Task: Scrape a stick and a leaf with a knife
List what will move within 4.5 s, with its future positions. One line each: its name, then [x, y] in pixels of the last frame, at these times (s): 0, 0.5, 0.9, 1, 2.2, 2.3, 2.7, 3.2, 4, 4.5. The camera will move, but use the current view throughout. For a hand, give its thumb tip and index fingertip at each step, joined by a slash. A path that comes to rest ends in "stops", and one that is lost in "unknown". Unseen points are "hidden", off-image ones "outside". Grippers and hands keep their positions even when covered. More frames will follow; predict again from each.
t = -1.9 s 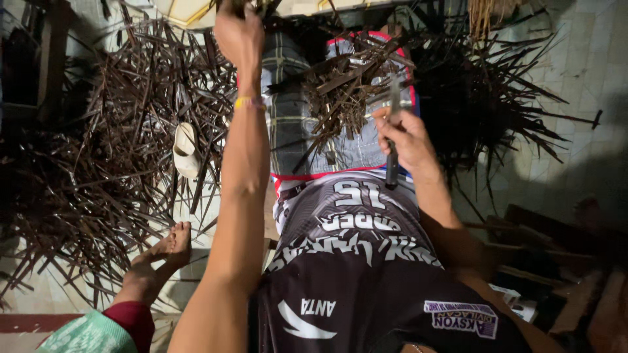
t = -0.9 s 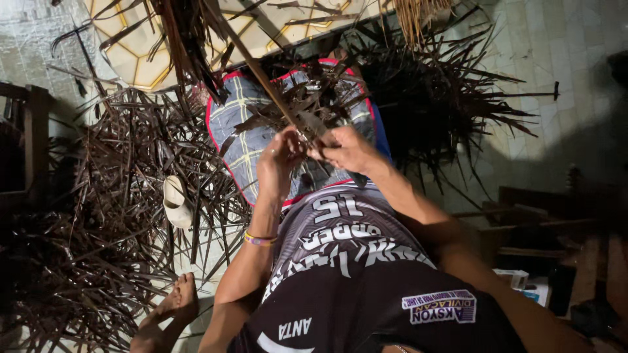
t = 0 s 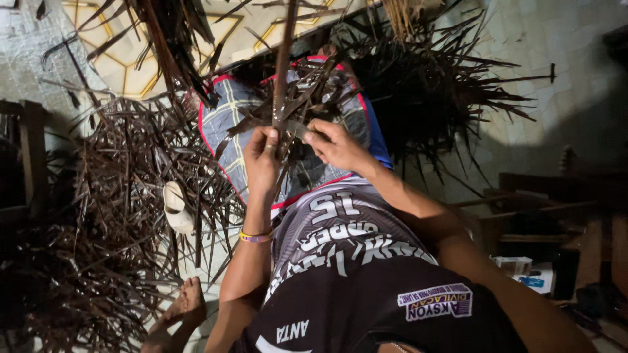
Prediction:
black-handled knife: [314, 138] [308, 127] [317, 103] [312, 95] [316, 140] [314, 135] [324, 131] [328, 131] [330, 136] [361, 102]
brown palm leaf with thin midrib stick: [284, 59] [283, 74] [302, 88] [304, 88] [324, 82] [323, 80] [325, 85] [325, 87] [318, 95] [300, 117]
left hand: [274, 132]/[279, 137] [273, 133]/[280, 138] [278, 153]/[282, 162] [274, 159]/[277, 169] [284, 132]/[290, 129] [283, 136]/[289, 133] [276, 140]/[283, 140] [290, 133]/[296, 129] [288, 126]/[293, 127] [246, 148]/[252, 146]
right hand: [307, 134]/[307, 141] [303, 126]/[295, 115] [311, 103]/[306, 97] [310, 102]/[303, 89] [307, 127]/[305, 119] [309, 123]/[308, 117] [316, 116]/[315, 112] [318, 114]/[318, 109] [316, 118]/[316, 119] [357, 85]/[361, 68]

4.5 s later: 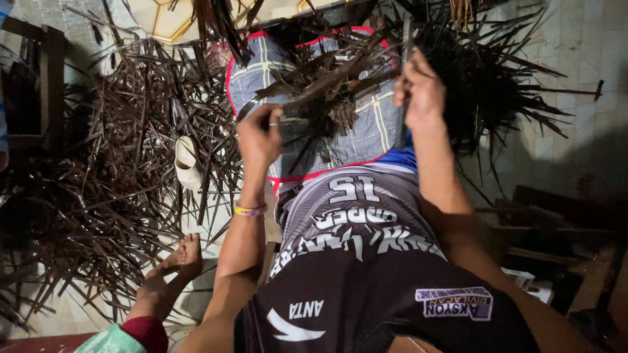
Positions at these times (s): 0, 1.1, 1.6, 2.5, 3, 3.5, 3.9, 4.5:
black-handled knife: [404, 83] [388, 90] [364, 102] [354, 128] [350, 126] [358, 124] [357, 113] [367, 111]
brown palm leaf with thin midrib stick: [339, 88] [315, 96] [346, 68] [414, 69] [389, 68] [373, 77] [374, 77] [363, 78]
left hand: [277, 111]/[282, 110] [257, 114]/[254, 116] [304, 106]/[307, 108] [334, 112]/[336, 119] [328, 114]/[329, 121] [323, 118]/[324, 127] [322, 105]/[321, 113] [322, 104]/[323, 107]
right hand: [405, 64]/[412, 46] [371, 74]/[383, 86] [341, 93]/[341, 82] [344, 114]/[346, 135] [338, 114]/[340, 123] [349, 108]/[346, 113] [349, 104]/[353, 110] [363, 90]/[356, 78]

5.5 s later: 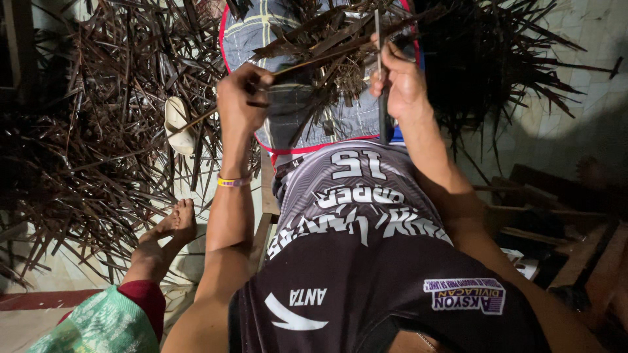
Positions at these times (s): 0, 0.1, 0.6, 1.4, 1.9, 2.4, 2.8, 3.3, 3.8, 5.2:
black-handled knife: [380, 76] [389, 74] [359, 94] [365, 92] [363, 95] [365, 97] [366, 97] [382, 92] [415, 70] [401, 80]
brown palm leaf with thin midrib stick: [329, 57] [318, 61] [329, 42] [376, 37] [382, 34] [384, 34] [387, 36] [390, 48] [365, 63] [390, 54]
left hand: [265, 75]/[270, 83] [250, 77]/[253, 78] [302, 64]/[306, 68] [338, 65]/[338, 78] [342, 73]/[342, 76] [343, 77]/[341, 79] [346, 78]/[344, 80] [337, 84]/[335, 96] [303, 99]/[301, 104] [347, 80]/[349, 85]
right hand: [381, 51]/[373, 39] [391, 45]/[385, 35] [349, 78]/[343, 62] [357, 72]/[346, 53] [355, 78]/[341, 61] [357, 82]/[344, 62] [362, 82]/[349, 64] [375, 77]/[366, 60] [418, 47]/[411, 28] [401, 60]/[396, 45]

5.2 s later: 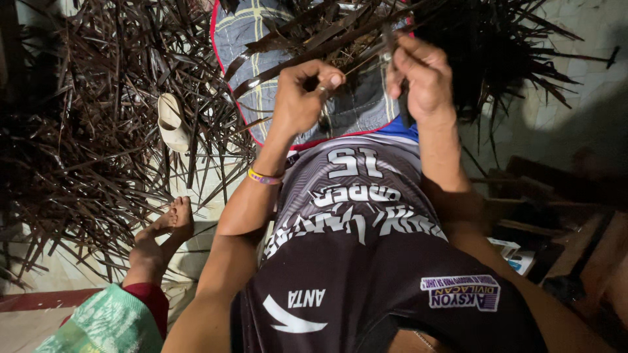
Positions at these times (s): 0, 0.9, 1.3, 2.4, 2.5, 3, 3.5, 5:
black-handled knife: [396, 74] [381, 88] [389, 77] [383, 72] [421, 58] [379, 87] [423, 43] [351, 93]
brown palm leaf with thin midrib stick: [385, 47] [382, 45] [390, 43] [377, 48] [371, 52] [375, 40] [365, 47] [358, 37]
left hand: [341, 75]/[343, 80] [334, 79]/[337, 82] [351, 74]/[354, 81] [339, 76]/[342, 88] [316, 81]/[321, 93] [327, 75]/[326, 87] [308, 80]/[308, 96] [308, 72]/[319, 76]
right hand: [396, 53]/[391, 38] [372, 69]/[363, 54] [385, 66]/[380, 61] [378, 62]/[373, 54] [418, 37]/[418, 20] [370, 70]/[357, 43] [422, 27]/[423, 25] [344, 82]/[344, 86]

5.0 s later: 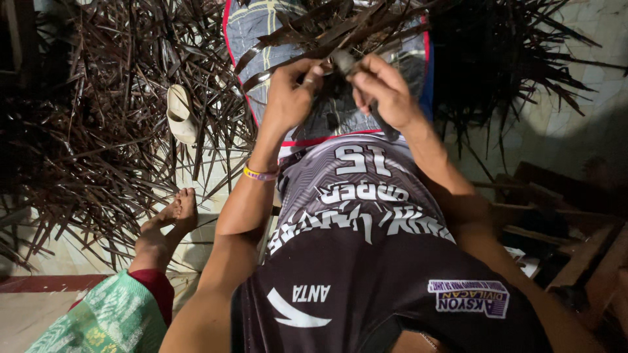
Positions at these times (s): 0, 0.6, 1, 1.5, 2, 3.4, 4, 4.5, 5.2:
black-handled knife: [363, 90] [387, 87] [365, 99] [368, 93] [364, 103] [439, 63] [369, 98] [368, 99] [403, 82]
brown palm leaf with thin midrib stick: [373, 34] [377, 42] [397, 44] [388, 43] [387, 40] [380, 51] [392, 30] [401, 40] [389, 38]
left hand: [320, 68]/[331, 72] [331, 78]/[334, 85] [345, 82]/[350, 90] [341, 78]/[344, 88] [337, 80]/[333, 89] [316, 93]/[319, 103] [338, 84]/[341, 92] [346, 89]/[351, 98] [342, 84]/[345, 96]
right hand: [356, 79]/[356, 83] [372, 70]/[358, 45] [355, 88]/[353, 71] [362, 85]/[355, 68] [353, 91]/[337, 67] [449, 27]/[437, 9] [359, 85]/[350, 70] [360, 91]/[359, 76] [394, 60]/[375, 37]

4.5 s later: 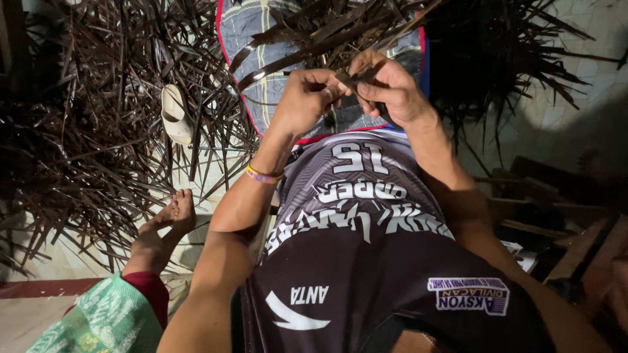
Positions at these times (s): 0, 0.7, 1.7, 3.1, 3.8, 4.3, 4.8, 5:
black-handled knife: [365, 96] [400, 78] [384, 84] [443, 54] [385, 96] [383, 99] [383, 91] [384, 90]
brown palm leaf with thin midrib stick: [397, 36] [385, 34] [410, 22] [428, 24] [420, 22] [435, 24] [438, 14] [439, 15]
left hand: [343, 86]/[348, 96] [339, 82]/[342, 93] [348, 79]/[350, 94] [347, 85]/[349, 91] [365, 73]/[367, 88] [366, 75]/[363, 92] [366, 73]/[367, 90] [366, 69]/[364, 90]
right hand: [357, 88]/[356, 73] [391, 57]/[371, 34] [374, 75]/[366, 63] [450, 27]/[437, 7] [378, 80]/[367, 66] [375, 81]/[363, 66] [377, 76]/[369, 57] [380, 76]/[372, 57]

